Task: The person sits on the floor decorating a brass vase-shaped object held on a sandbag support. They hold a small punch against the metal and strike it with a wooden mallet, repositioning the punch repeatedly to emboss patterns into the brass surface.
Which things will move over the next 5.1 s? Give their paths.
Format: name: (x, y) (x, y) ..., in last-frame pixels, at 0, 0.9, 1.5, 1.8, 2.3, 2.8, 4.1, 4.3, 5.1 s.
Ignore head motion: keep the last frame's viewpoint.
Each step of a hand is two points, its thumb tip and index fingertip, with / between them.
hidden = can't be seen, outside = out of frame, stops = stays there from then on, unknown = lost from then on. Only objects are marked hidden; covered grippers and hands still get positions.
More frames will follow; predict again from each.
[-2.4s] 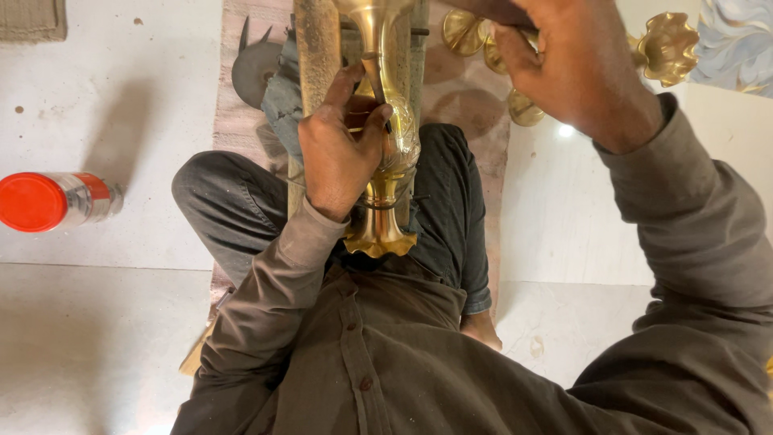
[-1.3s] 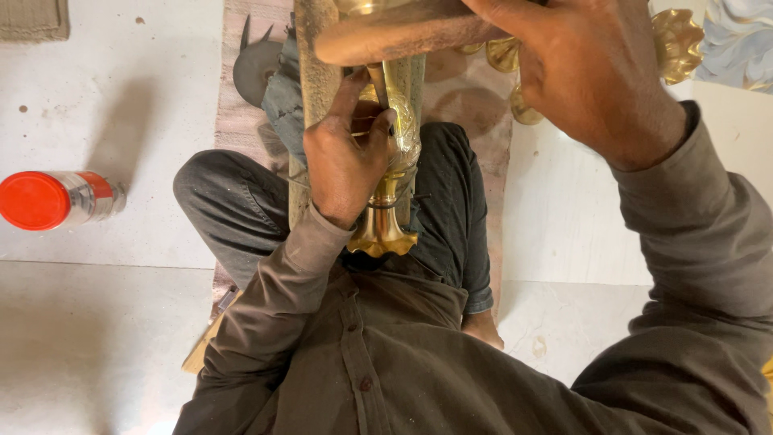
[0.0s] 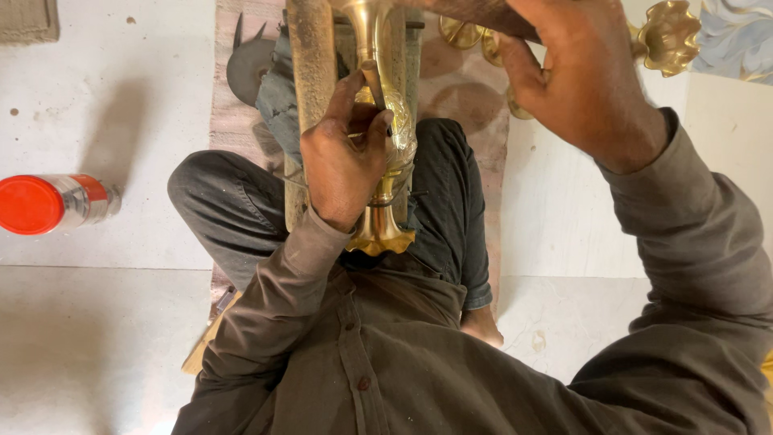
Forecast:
small metal punch: (374, 87) (376, 94) (328, 116) (249, 122) (313, 233) hidden (257, 176) (243, 163) (318, 97)
flat wooden mallet: (501, 14) (455, 23) (525, 36) (462, 145) (472, 205) (427, 208) (498, 291) (500, 288) (519, 232)
embossed brass vase: (391, 133) (391, 133) (391, 133) (391, 133) (391, 133) (371, 108) (378, 106) stops
left hand: (383, 114)/(364, 71) (382, 118)/(363, 74) (349, 108)/(328, 82) (270, 128)/(238, 105) (336, 231)/(318, 231) (347, 228)/(345, 212) (259, 176)/(256, 175) (248, 162)/(247, 155) (332, 123)/(330, 101)
right hand: (530, 23)/outside (532, 43)/(462, 2) (556, 79)/(562, 14) (468, 188)/(475, 150) (423, 241)/(438, 224) (400, 217)/(415, 197) (484, 281)/(468, 296) (489, 278)/(469, 290) (501, 253)/(511, 261)

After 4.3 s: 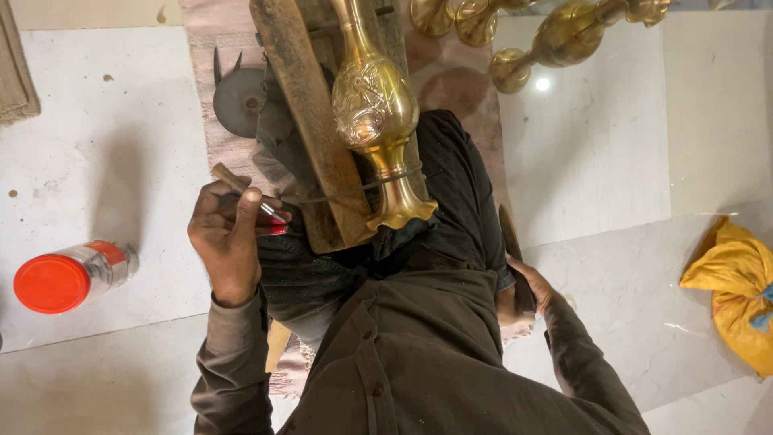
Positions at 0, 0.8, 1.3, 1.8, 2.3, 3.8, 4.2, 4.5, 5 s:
small metal punch: (248, 193) (310, 114) (355, 77) (353, 79) (362, 83) (394, 87) (398, 89) (400, 89) (401, 96)
flat wooden mallet: (516, 260) (524, 202) (447, 105) (427, 106) (472, 77) (495, 93) (491, 105) (481, 119) (461, 105)
left hand: (253, 192)/(250, 185) (329, 137)/(322, 115) (360, 100)/(352, 54) (357, 100)/(348, 43) (355, 96)/(369, 56) (376, 106)/(397, 57) (373, 107)/(402, 64) (374, 105)/(403, 62) (385, 110)/(411, 68)
right hand: (503, 253)/(486, 268) (511, 227)/(521, 231) (464, 171)/(483, 119) (469, 150)/(460, 105) (489, 113)/(493, 65) (493, 148)/(511, 96) (488, 156)/(511, 104) (481, 166)/(497, 122) (480, 169)/(490, 120)

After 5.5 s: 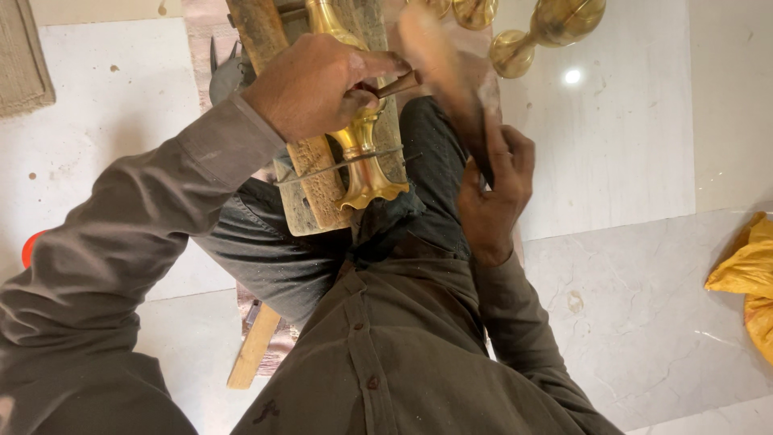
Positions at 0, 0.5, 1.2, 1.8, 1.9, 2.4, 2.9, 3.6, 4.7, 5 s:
small metal punch: (395, 86) (396, 96) (397, 101) (392, 106) (398, 108) (397, 115) (395, 116) (373, 98) (376, 53) (384, 64)
flat wooden mallet: (457, 97) (475, 111) (478, 138) (446, 130) (476, 143) (499, 153) (493, 165) (462, 139) (452, 89) (462, 68)
left hand: (377, 104)/(403, 67) (380, 107)/(411, 76) (378, 104)/(412, 81) (368, 107)/(404, 89) (363, 110)/(411, 90) (369, 118)/(411, 98) (356, 113)/(407, 98) (362, 101)/(387, 93) (363, 81)/(377, 25) (365, 84)/(388, 38)
right hand: (474, 164)/(487, 114) (466, 169)/(496, 131) (458, 177)/(489, 147) (446, 185)/(467, 148) (455, 183)/(489, 153) (460, 188)/(502, 167) (456, 194)/(501, 174) (452, 195)/(479, 153) (492, 133)/(479, 81) (504, 121)/(495, 68)

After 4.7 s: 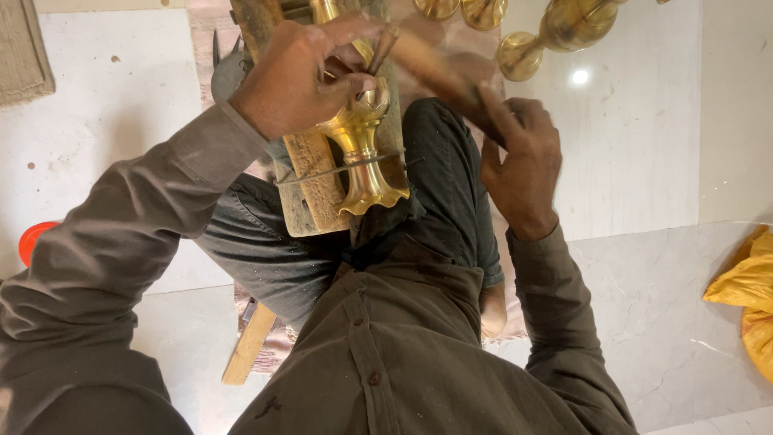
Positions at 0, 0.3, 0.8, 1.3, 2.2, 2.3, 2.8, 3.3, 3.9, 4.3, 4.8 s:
small metal punch: (380, 53) (388, 65) (405, 80) (416, 98) (415, 102) (417, 100) (415, 105) (415, 87) (397, 62) (394, 55) (360, 60)
flat wooden mallet: (457, 92) (467, 71) (508, 103) (507, 144) (469, 149) (430, 152) (461, 143) (505, 118) (525, 62) (489, 68) (439, 25)
left hand: (366, 80)/(383, 25) (368, 84)/(393, 38) (375, 89)/(414, 53) (376, 99)/(400, 90) (385, 108)/(428, 89) (383, 103)/(426, 79) (375, 108)/(422, 87) (385, 98)/(402, 78) (376, 77)/(399, 32) (374, 75)/(392, 38) (365, 82)/(351, 34)
right hand: (496, 137)/(485, 84) (508, 126)/(501, 73) (494, 154)/(517, 108) (468, 181)/(512, 152) (444, 191)/(468, 162) (433, 201)/(447, 156) (460, 193)/(478, 153) (491, 164)/(511, 129) (512, 112)/(550, 57) (497, 94)/(489, 39) (515, 51)/(462, 8)

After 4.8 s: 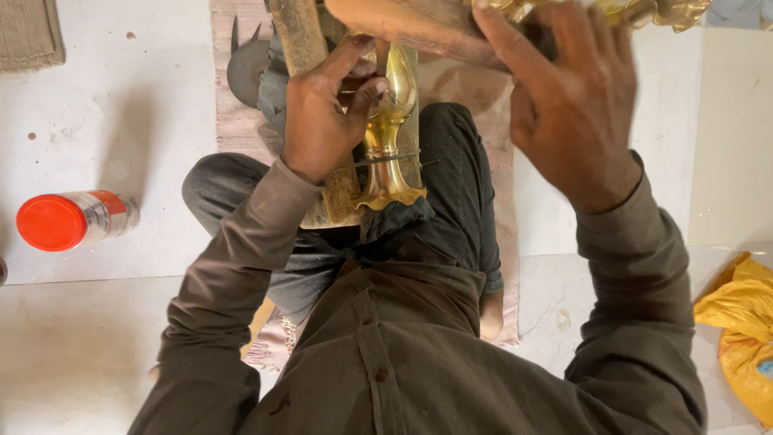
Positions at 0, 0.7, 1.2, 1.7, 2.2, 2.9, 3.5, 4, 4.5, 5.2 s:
small metal punch: (380, 60) (359, 73) (345, 81) (364, 68) (383, 55) (420, 62) (426, 79) (427, 75) (426, 84) (429, 103)
flat wooden mallet: (465, 34) (470, 63) (480, 48) (468, 44) (481, 41) (469, 109) (493, 101) (447, 145) (457, 139) (480, 139)
left hand: (383, 83)/(375, 35) (369, 98)/(350, 76) (371, 95)/(343, 72) (375, 87)/(352, 64) (384, 78)/(378, 37) (401, 81)/(433, 31) (399, 86)/(434, 55) (402, 88)/(436, 47) (403, 97)/(436, 61) (404, 108)/(437, 83)
right hand: (536, 66)/(491, 19) (490, 77)/(446, 45) (507, 58)/(466, 29) (469, 62)/(438, 29) (539, 89)/(512, 27) (482, 166)/(487, 116) (511, 153)/(532, 120) (454, 193)/(472, 143) (466, 188)/(482, 139) (471, 185)/(500, 150)

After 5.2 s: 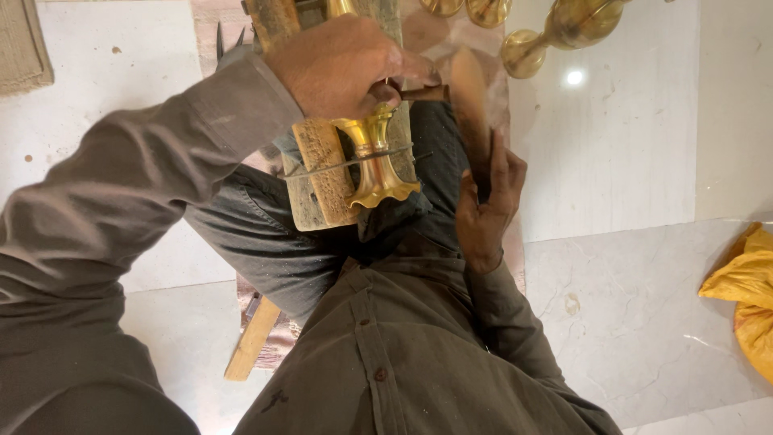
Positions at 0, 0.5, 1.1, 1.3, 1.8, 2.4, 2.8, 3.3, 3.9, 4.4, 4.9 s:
small metal punch: (420, 94) (429, 108) (423, 125) (426, 122) (425, 124) (426, 99) (410, 75) (404, 64) (405, 68) (411, 71) (406, 78)
flat wooden mallet: (475, 127) (498, 159) (470, 160) (489, 179) (488, 184) (487, 129) (481, 87) (506, 78) (484, 79) (503, 81) (534, 77)
left hand: (395, 101)/(427, 73) (397, 103)/(437, 94) (395, 118)/(433, 115) (388, 111)/(431, 108) (396, 115)/(434, 110) (394, 103)/(433, 83) (393, 86)/(419, 53) (384, 77)/(405, 39) (394, 79)/(410, 48) (392, 83)/(417, 40) (393, 90)/(414, 56)
right hand: (469, 174)/(496, 137) (458, 183)/(488, 161) (448, 182)/(491, 161) (457, 184)/(504, 169) (454, 174)/(487, 155) (477, 167)/(514, 140) (501, 152)/(517, 107) (506, 135)/(528, 95) (507, 139)/(519, 91) (504, 139)/(530, 91) (504, 140)/(532, 93)

